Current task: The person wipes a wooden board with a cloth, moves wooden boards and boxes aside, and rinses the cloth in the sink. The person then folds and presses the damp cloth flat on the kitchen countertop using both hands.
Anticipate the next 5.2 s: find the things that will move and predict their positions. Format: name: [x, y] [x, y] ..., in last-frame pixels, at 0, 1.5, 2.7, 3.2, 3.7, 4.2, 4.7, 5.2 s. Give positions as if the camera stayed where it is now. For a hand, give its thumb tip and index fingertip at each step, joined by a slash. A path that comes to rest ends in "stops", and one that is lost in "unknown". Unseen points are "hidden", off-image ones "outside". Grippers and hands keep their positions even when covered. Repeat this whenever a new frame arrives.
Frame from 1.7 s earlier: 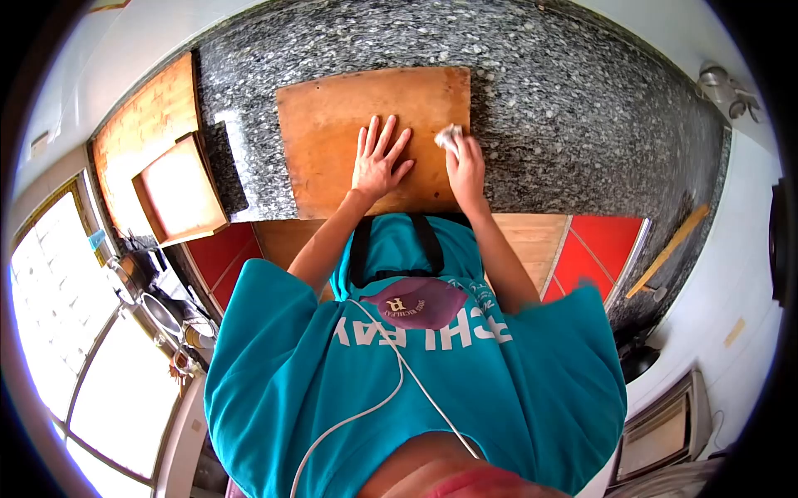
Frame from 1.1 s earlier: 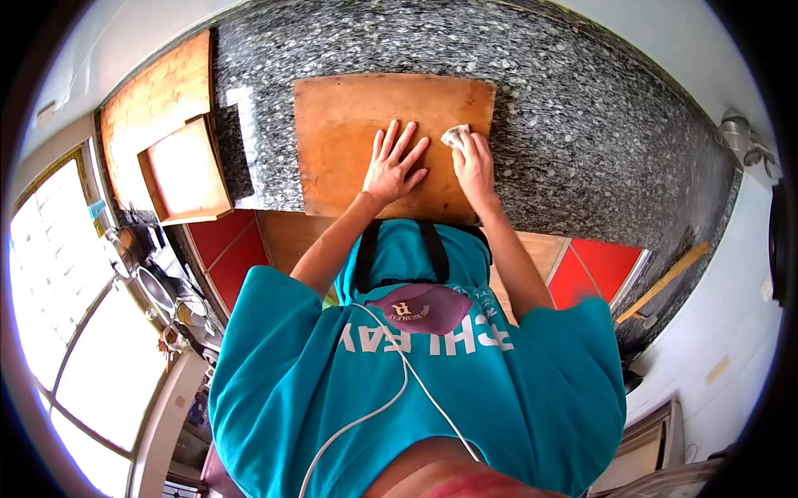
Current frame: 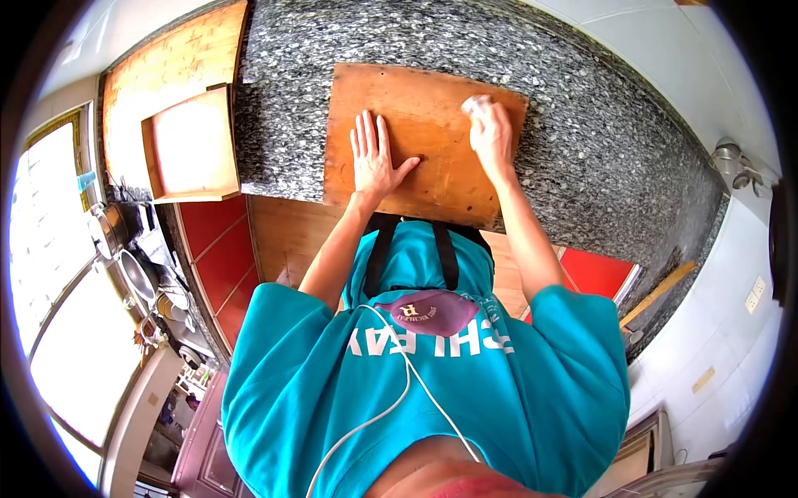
small white cloth: [475, 106] [393, 75] [324, 70] [364, 75] [362, 66] [499, 87] [520, 105] [520, 111]
left hand: [417, 158]/[379, 116] [380, 172]/[354, 119] [361, 177]/[362, 150] [372, 161]/[371, 129] [394, 155]/[387, 122] [455, 162]/[464, 131] [465, 160]/[476, 133] [466, 160]/[477, 133]
right hand: [476, 118]/[480, 107] [404, 84]/[400, 78] [342, 70]/[339, 63] [376, 84]/[375, 76] [372, 73]/[370, 64] [498, 94]/[505, 88] [517, 113]/[523, 106] [517, 116]/[524, 110]

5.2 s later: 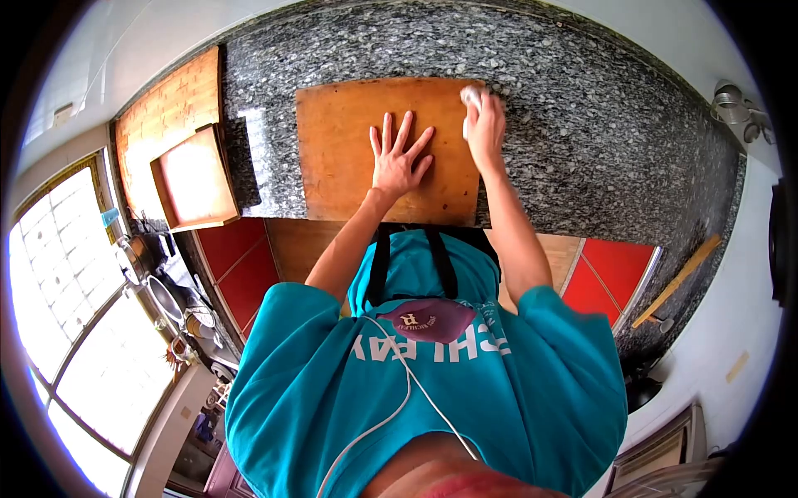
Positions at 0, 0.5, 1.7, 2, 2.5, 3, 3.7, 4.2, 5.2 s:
small white cloth: [470, 97] [466, 137] [419, 210] [371, 210] [368, 209] [489, 188] [498, 198] stops
flat orange-brown wooden board: [390, 148] [390, 148] [390, 148] [390, 148] [390, 148] [390, 150] [354, 156] [262, 241] [161, 231]
left hand: [430, 158]/[434, 129] [431, 158]/[434, 130] [369, 205]/[357, 170] unknown
right hand: [473, 103]/[480, 95] [470, 144]/[477, 135] [427, 219]/[420, 210] [378, 215]/[370, 207] [379, 214]/[373, 207] [491, 193]/[496, 185] [449, 173]/[459, 174] [306, 210]/[322, 204] [158, 191]/[173, 182]

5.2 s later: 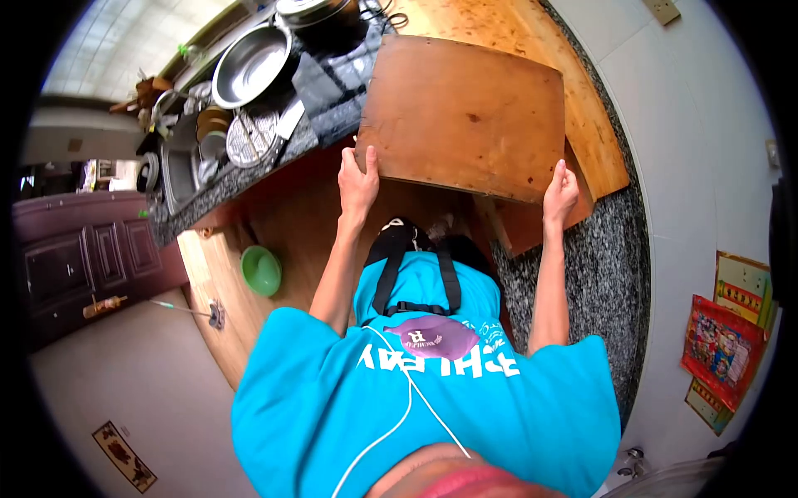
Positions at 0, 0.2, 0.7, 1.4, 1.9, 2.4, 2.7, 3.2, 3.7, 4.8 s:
flat orange-brown wooden board: [465, 115] [473, 80] [493, 37] [520, 35] [494, 17] stops
shallow wooden drawer box: [536, 222] [536, 222] [536, 222] [536, 222] [536, 222] [525, 162] [516, 175] [517, 171] [559, 129] [572, 126]
left hand: [377, 145]/[360, 150] [399, 110]/[376, 108] [436, 54]/[408, 45] [460, 26]/[445, 16] [442, 18]/[421, 1] [495, 111]/[488, 98] [486, 110]/[478, 103] [490, 108]/[478, 103] [527, 70]/[506, 68] [483, 131]/[474, 110]
right hand: [561, 159]/[556, 171] [565, 117]/[561, 131] [567, 67]/[564, 86] [576, 75]/[567, 92] [521, 56]/[524, 75] [559, 132]/[563, 134] [539, 227]/[548, 241] [549, 233]/[542, 239] [584, 209]/[572, 207] [551, 233]/[538, 240]

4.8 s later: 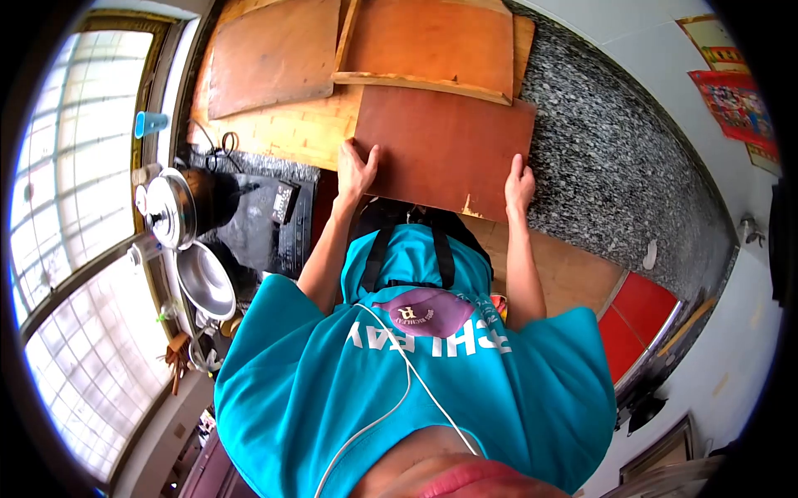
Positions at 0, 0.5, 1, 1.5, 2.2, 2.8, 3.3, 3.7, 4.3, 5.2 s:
small white cloth: [650, 254] [650, 254] [650, 254] [650, 254] [650, 254] [650, 254] [648, 250] [629, 261] [500, 316] [332, 382]
dark reddish-brown chipped board: [441, 149] [438, 179] [420, 149] [410, 147] [395, 136] stops
left hand: [377, 148]/[352, 140] [371, 188]/[349, 178] [354, 159]/[330, 151] [355, 153]/[334, 135] [559, 269]/[562, 264] [618, 275]/[618, 269] [631, 255]/[628, 249] [620, 268]/[614, 262] [503, 326]/[498, 328] [332, 396]/[330, 392]
right hand: [517, 155]/[514, 165] [518, 193]/[509, 210] [502, 150]/[495, 175] [492, 163]/[493, 166] [553, 275]/[547, 270] [623, 273]/[622, 272] [643, 261]/[647, 260] [633, 267]/[634, 263] [509, 320]/[511, 313] [315, 378]/[313, 373]

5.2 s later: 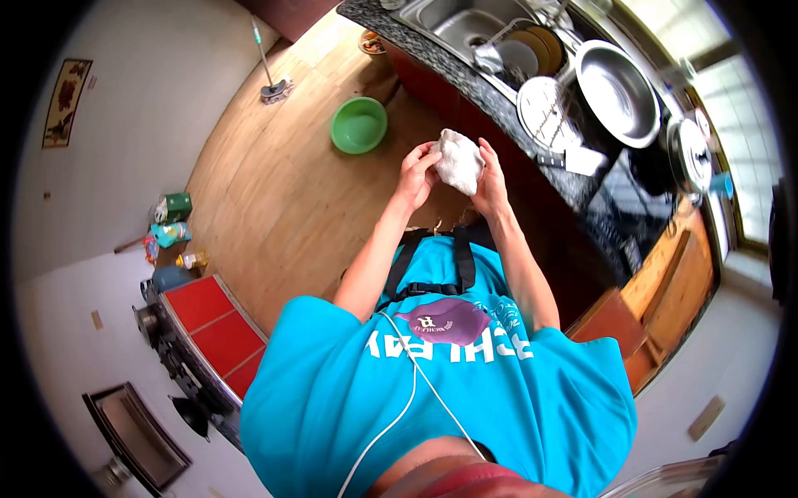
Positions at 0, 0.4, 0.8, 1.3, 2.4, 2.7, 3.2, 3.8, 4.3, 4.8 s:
small white cloth: [458, 162] [443, 94] [443, 29] [490, 28] [480, 16] [484, 18] [495, 12] [500, 8] [500, 21] [500, 17]
left hand: [435, 148]/[438, 144] [418, 83]/[426, 84] [417, 22]/[423, 23] [469, 9]/[478, 18] [448, 1]/[453, 6] [461, 9]/[470, 15] [491, 8]/[496, 11] outside/[503, 6] [494, 12]/[496, 21] [490, 10]/[503, 16]
right hand: [482, 148]/[478, 138] [468, 85]/[456, 77] [471, 26]/[473, 29] [515, 27]/[548, 37] [514, 25]/[516, 27] [504, 18]/[511, 20] [495, 9]/[496, 11] [495, 13]/[497, 14] [505, 18]/[503, 19] [502, 18]/[505, 20]

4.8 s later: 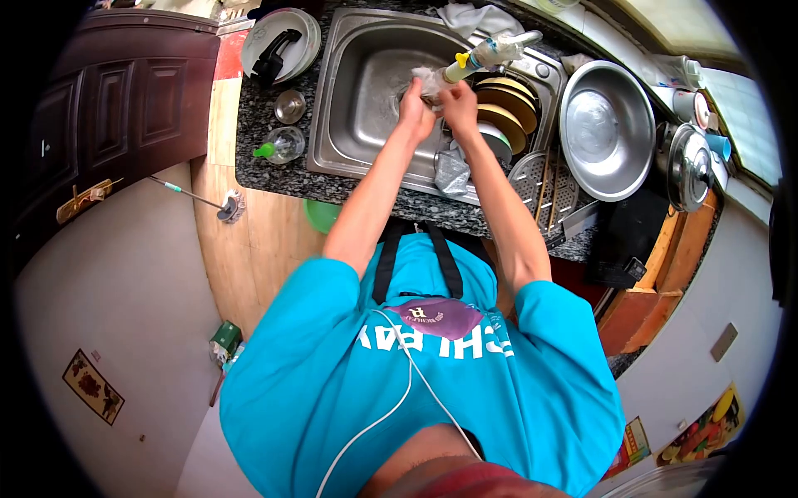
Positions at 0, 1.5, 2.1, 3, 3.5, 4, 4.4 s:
small white cloth: [430, 82] [426, 104] [408, 130] [507, 330] [492, 401] [492, 408] [516, 416]
left hand: [412, 79]/[432, 73] [412, 86]/[428, 92] [402, 102]/[409, 112] [519, 334]/[516, 329] [487, 402]/[489, 399] [492, 413]/[495, 409] [514, 418]/[519, 416]
right hand: [436, 88]/[438, 82] [453, 98]/[467, 89] [412, 124]/[418, 126] [500, 331]/[503, 333] [483, 397]/[483, 394] [492, 411]/[492, 407] [512, 420]/[514, 414]

